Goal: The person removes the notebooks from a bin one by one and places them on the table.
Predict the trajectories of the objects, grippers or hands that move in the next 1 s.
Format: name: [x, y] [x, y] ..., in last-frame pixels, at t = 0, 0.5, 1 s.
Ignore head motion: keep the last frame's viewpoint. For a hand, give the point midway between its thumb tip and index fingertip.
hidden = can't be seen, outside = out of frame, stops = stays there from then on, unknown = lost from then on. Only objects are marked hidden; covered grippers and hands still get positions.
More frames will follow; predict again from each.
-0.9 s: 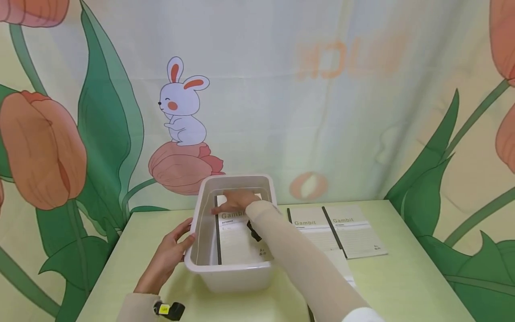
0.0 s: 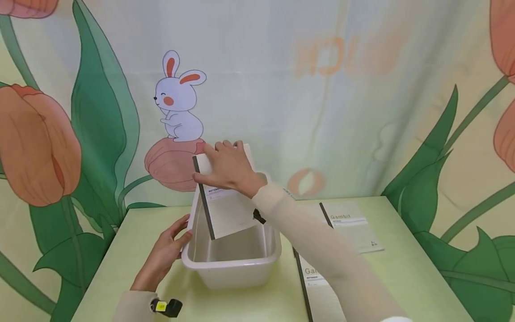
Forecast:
white Gambit notebook with dark spine: [229, 191] [273, 171] [336, 198]
right hand: [203, 165] [248, 147] [307, 173]

